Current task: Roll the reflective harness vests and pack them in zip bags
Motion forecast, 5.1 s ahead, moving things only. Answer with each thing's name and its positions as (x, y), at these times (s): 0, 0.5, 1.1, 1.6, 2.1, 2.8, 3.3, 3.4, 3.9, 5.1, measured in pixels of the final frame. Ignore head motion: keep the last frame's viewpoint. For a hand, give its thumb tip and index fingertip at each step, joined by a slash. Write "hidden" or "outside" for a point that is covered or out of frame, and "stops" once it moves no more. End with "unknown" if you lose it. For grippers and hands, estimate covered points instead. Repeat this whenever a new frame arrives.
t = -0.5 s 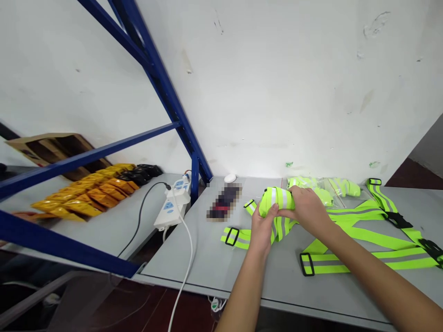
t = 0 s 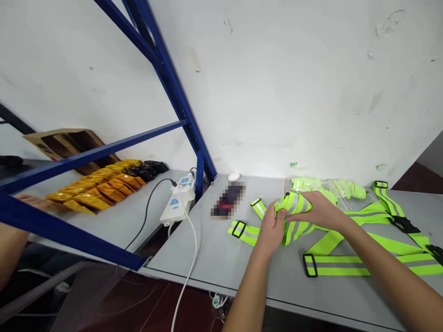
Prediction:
neon green reflective harness vest: (288, 214) (287, 235) (284, 252) (276, 239) (281, 254) (276, 247) (274, 243) (275, 240) (283, 238) (283, 235)
left hand: (284, 206)/(286, 198) (271, 233)/(307, 237) (269, 220)/(301, 227) (268, 225)/(280, 222) unknown
right hand: (287, 217)/(288, 209) (301, 236)/(288, 225) (285, 271)/(286, 246) (275, 261)/(274, 222) (281, 276)/(275, 243) (281, 264)/(271, 235) (292, 254)/(276, 248) (293, 253)/(276, 246) (290, 246)/(285, 233) (297, 231)/(295, 207)

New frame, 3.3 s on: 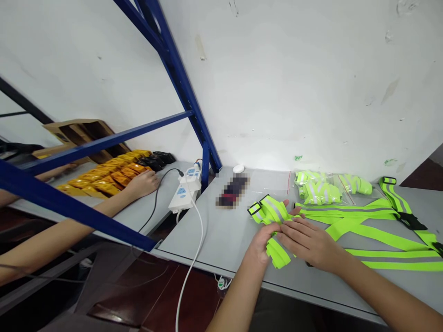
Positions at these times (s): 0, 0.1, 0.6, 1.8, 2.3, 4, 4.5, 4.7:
neon green reflective harness vest: (276, 232) (277, 230) (284, 228) (285, 226) (289, 222) (301, 224) (279, 203) (287, 207)
left hand: (289, 224)/(289, 200) (291, 224)/(292, 201) (278, 217)/(296, 215) (277, 218)/(289, 210) (289, 213)/(291, 204) (307, 207)/(308, 206) (282, 198)/(274, 194) (288, 201)/(283, 198)
right hand: (293, 244)/(277, 237) (294, 243)/(278, 236) (291, 236)/(286, 223) (299, 223)/(298, 200) (298, 212)/(295, 207) (303, 209)/(298, 212) (289, 225)/(292, 198) (295, 215)/(297, 195)

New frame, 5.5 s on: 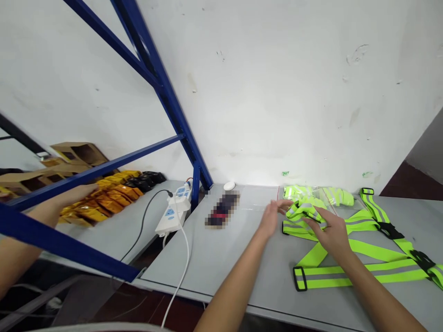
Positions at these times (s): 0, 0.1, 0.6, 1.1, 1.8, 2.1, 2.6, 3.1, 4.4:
neon green reflective harness vest: (302, 214) (306, 214) (292, 230) (329, 243) (326, 241) (326, 233) (316, 226) (309, 220) (311, 218)
clear zip bag: (260, 197) (262, 196) (259, 192) (297, 201) (311, 206) (307, 205) (299, 202) hidden (279, 197)
left hand: (278, 197)/(283, 202) (275, 190)/(276, 197) (270, 195)/(270, 197) (290, 217)/(293, 213) (309, 230)/(316, 230) (311, 227)/(315, 229) (303, 219)/(307, 220) unknown
right hand: (304, 217)/(305, 209) (308, 219)/(307, 208) (308, 233)/(291, 222) (329, 239)/(330, 243) (355, 251)/(334, 234) (348, 235)/(331, 223) (331, 227)/(317, 219) (321, 229)/(307, 219) (313, 215)/(311, 205)

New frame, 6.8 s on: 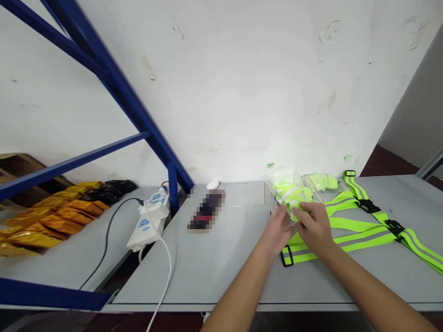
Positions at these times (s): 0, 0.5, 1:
neon green reflective harness vest: (293, 200) (290, 199) (286, 194)
left hand: (288, 203)/(295, 205) (295, 210)/(297, 205) (294, 213)/(294, 203)
right hand: (300, 214)/(289, 212) (304, 206)/(301, 214) (300, 219)/(296, 204)

